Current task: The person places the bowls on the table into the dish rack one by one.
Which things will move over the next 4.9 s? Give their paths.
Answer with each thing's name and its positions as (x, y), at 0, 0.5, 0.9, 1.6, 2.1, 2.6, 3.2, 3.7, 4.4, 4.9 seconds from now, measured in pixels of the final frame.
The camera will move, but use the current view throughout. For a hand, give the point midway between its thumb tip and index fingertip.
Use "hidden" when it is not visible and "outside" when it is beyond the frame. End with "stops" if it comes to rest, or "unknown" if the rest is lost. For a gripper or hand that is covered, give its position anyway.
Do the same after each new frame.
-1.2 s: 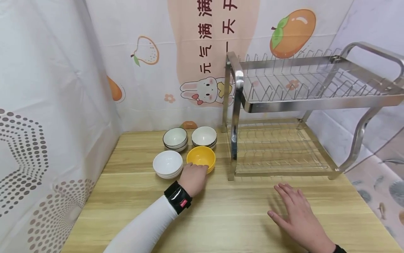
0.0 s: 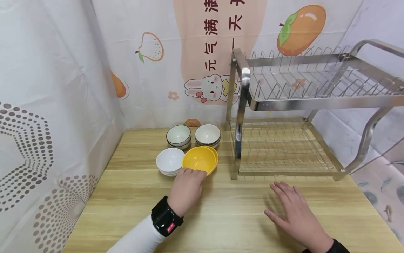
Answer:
yellow bowl: (199, 161) (226, 189) (238, 207) (242, 205) (246, 198) (278, 170) (311, 131) (306, 128) stops
left hand: (207, 181) (229, 213) (240, 234) (242, 232) (248, 219) (257, 208) (266, 204) (274, 205) (269, 202) (262, 197)
right hand: (273, 200) (268, 208) (256, 231) (256, 233) (260, 222) (294, 182) (322, 134) (317, 130) (316, 132) (320, 130)

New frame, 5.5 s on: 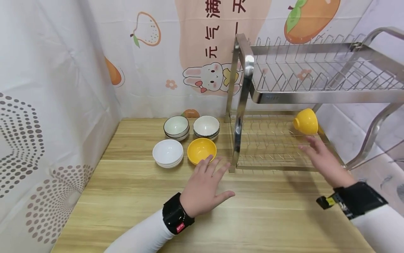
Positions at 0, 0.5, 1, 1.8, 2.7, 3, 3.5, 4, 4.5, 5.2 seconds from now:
yellow bowl: (202, 151) (202, 151) (202, 150) (203, 152) (204, 154) (219, 171) (245, 197) (248, 196) (259, 178) (293, 123)
left hand: (236, 179) (225, 175) (215, 164) (211, 168) (211, 172) (220, 192) (242, 220) (247, 220) (264, 208) (280, 222)
right hand: (309, 141) (278, 174) (276, 181) (277, 184) (275, 190) (269, 196) (261, 212) (260, 220) (271, 196) (302, 129)

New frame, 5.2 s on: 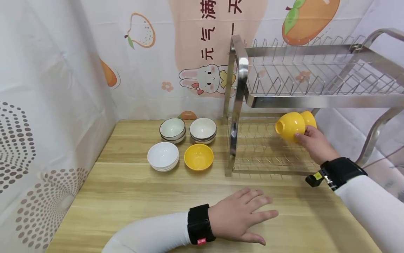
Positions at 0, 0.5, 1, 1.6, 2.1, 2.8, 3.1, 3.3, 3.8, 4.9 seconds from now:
yellow bowl: (199, 157) (199, 157) (199, 157) (199, 157) (199, 157) (199, 157) (199, 157) (199, 157) (198, 157) (203, 167)

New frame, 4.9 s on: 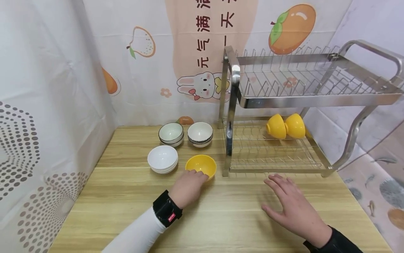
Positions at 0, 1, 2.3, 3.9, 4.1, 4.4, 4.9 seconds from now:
yellow bowl: (201, 167) (239, 205) (273, 142) (257, 127) stops
left hand: (208, 183) (240, 231) (263, 221) unknown
right hand: (268, 195) (252, 229) (283, 149) (266, 133) (266, 133) (270, 130) (276, 153)

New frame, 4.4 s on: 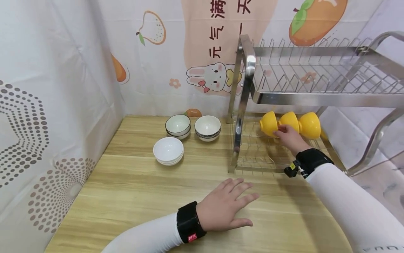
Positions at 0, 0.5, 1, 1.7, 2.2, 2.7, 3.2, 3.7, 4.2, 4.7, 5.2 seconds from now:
white patterned bowl with dark rim: (208, 126) (208, 126) (208, 126) (208, 126) (208, 126) (209, 126) (209, 126) (209, 123) (202, 141) (210, 182) (232, 205)
left hand: (260, 211) (236, 192) (221, 187) (221, 156) (222, 137) (218, 138) (216, 138) (215, 136) (208, 157) (209, 200) (230, 224)
right hand: (283, 129) (288, 154) (281, 193) (284, 207) (291, 211) (288, 211) (287, 212) (285, 213) (273, 214) (251, 213) (243, 230)

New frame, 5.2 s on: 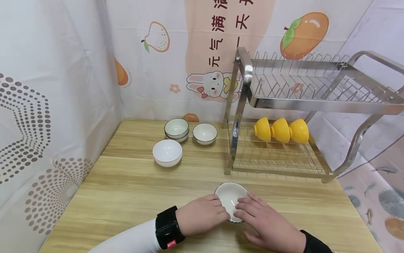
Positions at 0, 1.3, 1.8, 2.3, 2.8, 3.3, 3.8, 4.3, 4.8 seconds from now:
white patterned bowl with dark rim: (231, 201) (240, 198) (263, 170) (258, 133) (248, 128) stops
left hand: (229, 221) (240, 215) (245, 207) (251, 209) (253, 211) (253, 209) (252, 210) (245, 202) (239, 194)
right hand: (242, 225) (251, 221) (271, 182) (265, 135) (254, 128) (253, 127) (252, 128) (259, 133) (269, 160)

